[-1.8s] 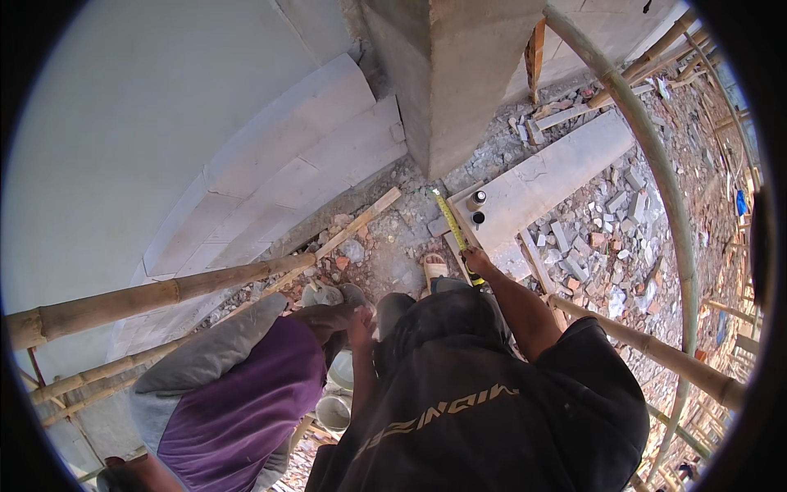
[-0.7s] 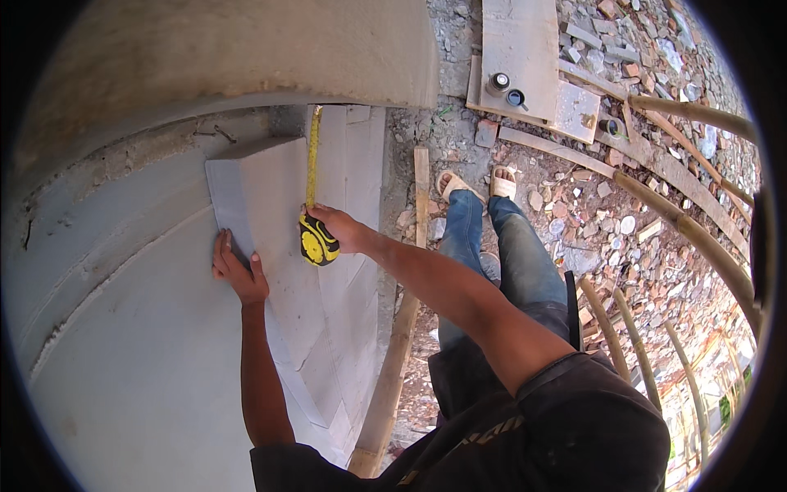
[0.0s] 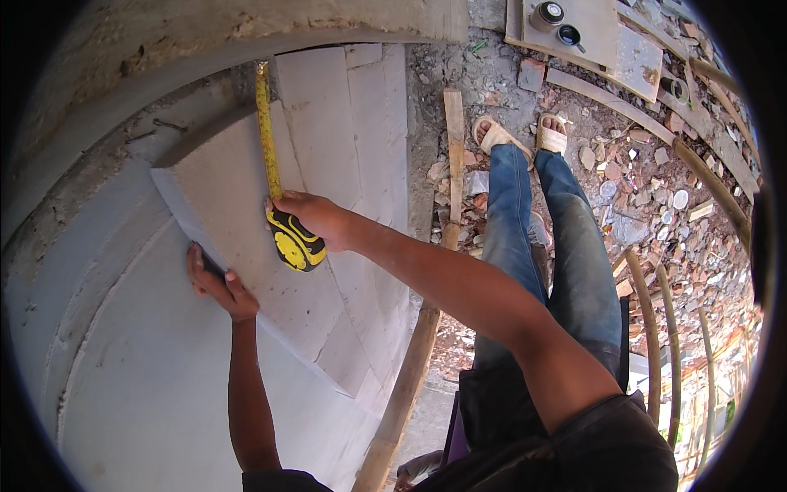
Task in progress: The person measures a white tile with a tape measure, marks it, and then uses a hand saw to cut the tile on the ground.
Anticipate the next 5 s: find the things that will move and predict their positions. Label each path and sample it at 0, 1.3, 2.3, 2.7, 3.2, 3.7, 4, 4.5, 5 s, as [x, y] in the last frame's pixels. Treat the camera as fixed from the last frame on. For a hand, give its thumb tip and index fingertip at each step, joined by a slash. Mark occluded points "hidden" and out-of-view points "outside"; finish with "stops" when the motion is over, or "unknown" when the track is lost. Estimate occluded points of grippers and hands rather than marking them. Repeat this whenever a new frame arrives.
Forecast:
yellow and black tape measure: [294, 239] [290, 231] [278, 213] [273, 210] stops
right hand: [274, 199]/[268, 214] [265, 197]/[259, 208] [251, 176]/[244, 189] stops

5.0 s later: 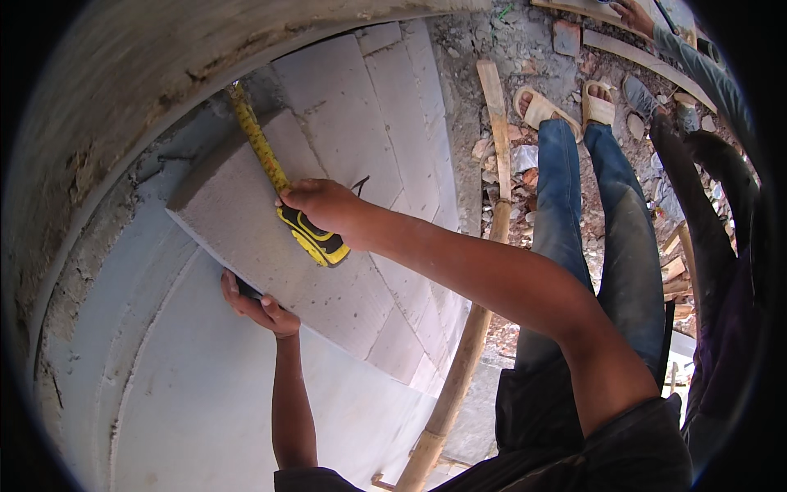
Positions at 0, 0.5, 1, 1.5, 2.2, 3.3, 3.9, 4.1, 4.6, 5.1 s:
yellow and black tape measure: [311, 234] [310, 232] [484, 212] [602, 211] [690, 223] [575, 314] [527, 308] [536, 313] [585, 385] hidden
left hand: [265, 298]/[228, 270] [265, 298]/[229, 270] [267, 284]/[237, 260] [272, 254]/[241, 237] [267, 205]/[238, 192] [680, 282]/[669, 259] [661, 361]/[667, 348] [648, 341]/[655, 328] [670, 339]/[672, 327] [687, 330]/[689, 319]
right hand: [281, 194]/[281, 211] [280, 195]/[281, 212] [454, 188]/[456, 194] [598, 179]/[592, 179] [686, 243]/[679, 236] [573, 320]/[561, 310] [534, 313]/[527, 301] [538, 316]/[531, 304] [587, 391]/[585, 382] [591, 351]/[585, 344]

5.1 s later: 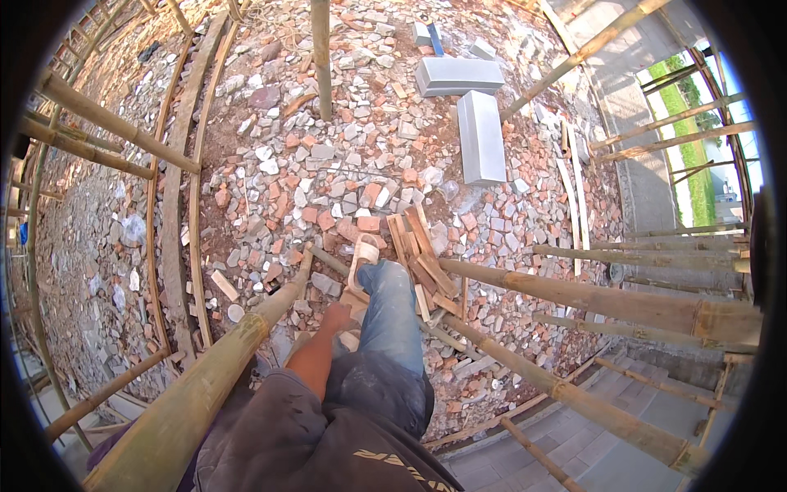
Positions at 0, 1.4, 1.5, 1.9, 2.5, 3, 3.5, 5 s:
yellow and black tape measure: hidden hidden hidden [488, 80] [450, 81] [414, 34] outside [398, 31]
left hand: [351, 308]/[343, 309] [290, 97]/[291, 105] [297, 110]/[296, 113] [338, 81]/[338, 89] [330, 13]/[329, 20] outside outside [419, 20]/[415, 23]
right hand: [405, 438]/[403, 441] [386, 212]/[384, 224] [401, 192]/[401, 205] [486, 69]/[488, 79] [445, 72]/[450, 83] [416, 30]/[415, 36] outside [400, 36]/[399, 36]

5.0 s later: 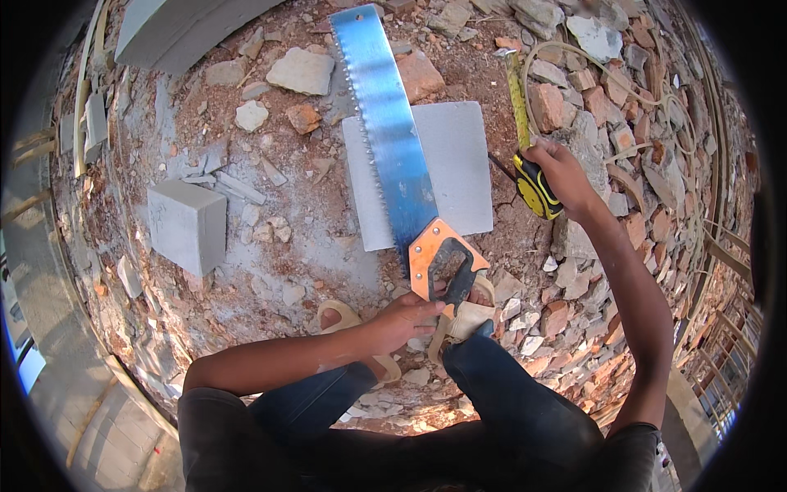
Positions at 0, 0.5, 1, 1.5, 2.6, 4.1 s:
yellow and black tape measure: [535, 184] [525, 144] [464, 149] [428, 153] [424, 147] [395, 269]
hand saw with orange handle: [401, 172] [376, 196] [291, 213] [268, 222] [266, 205] [263, 194]
left hand: [443, 302]/[446, 294] [368, 314]/[381, 309] [287, 325]/[294, 319] [299, 325]/[307, 314] [303, 295]/[309, 290] [414, 310]/[380, 250]
right hand: [525, 152]/[523, 162] [512, 120]/[514, 130] [480, 150]/[491, 139] [449, 151]/[472, 136] [441, 144]/[462, 130] [410, 231]/[403, 227]

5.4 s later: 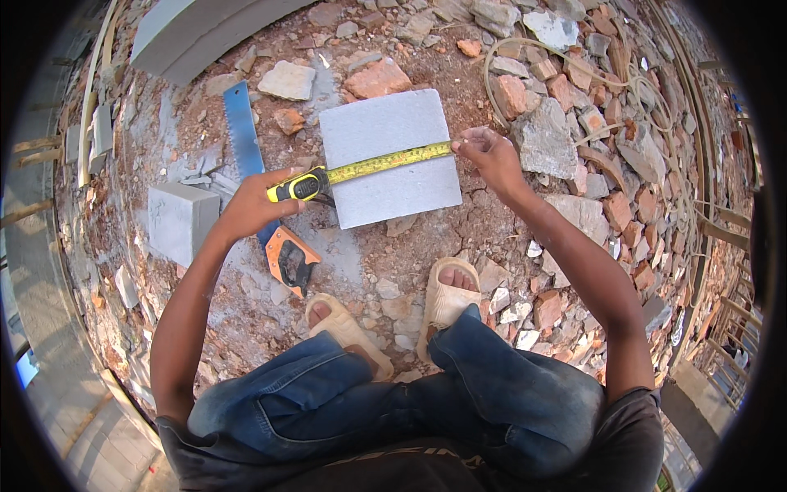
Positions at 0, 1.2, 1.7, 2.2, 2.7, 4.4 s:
yellow and black tape measure: [307, 184] [284, 180] [273, 192] [309, 180] stops
hand saw with orange handle: [252, 167] [252, 167] [252, 167] [252, 167] [262, 200] [235, 215]
left hand: [300, 209]/[301, 177] [273, 196]/[277, 172] [262, 208]/[265, 185] [272, 205]/[266, 190] [282, 235]/[258, 238] [245, 252]/[253, 241]

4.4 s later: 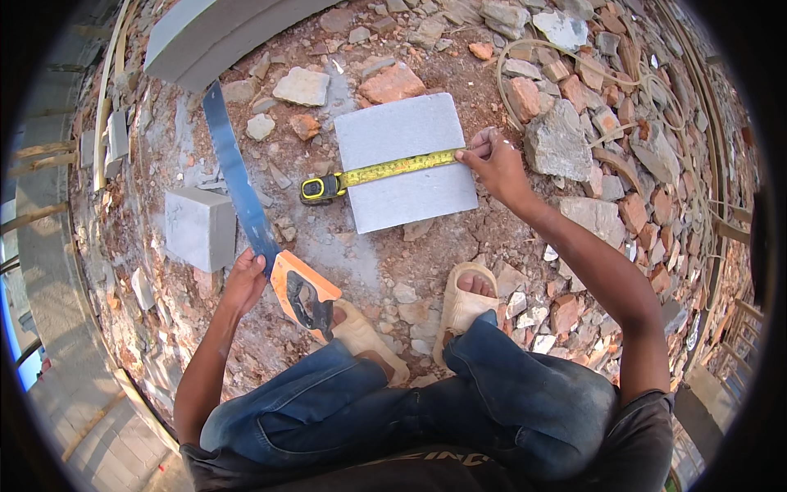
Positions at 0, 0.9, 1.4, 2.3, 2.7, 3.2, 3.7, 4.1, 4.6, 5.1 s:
hand saw with orange handle: [252, 219] [458, 159] [447, 145] [490, 149] [473, 145] [477, 153] [480, 154] [487, 163] [564, 239] [491, 282]
left hand: [263, 256]/[271, 245] [435, 171]/[448, 174] [428, 158]/[441, 158] [426, 146]/[442, 158] [427, 143]/[442, 156] [391, 151]/[406, 138] [431, 151]/[457, 145] [439, 151]/[455, 147] [429, 165]/[458, 152] [416, 162]/[455, 149]
right hand: [458, 152]/[471, 151] [467, 161]/[465, 158] [464, 158]/[467, 159] [498, 108]/[481, 122] [484, 120]/[470, 130] [487, 127]/[472, 136] [495, 129]/[478, 136] [503, 130]/[485, 137] [561, 338]/[580, 295] [481, 378]/[490, 358]

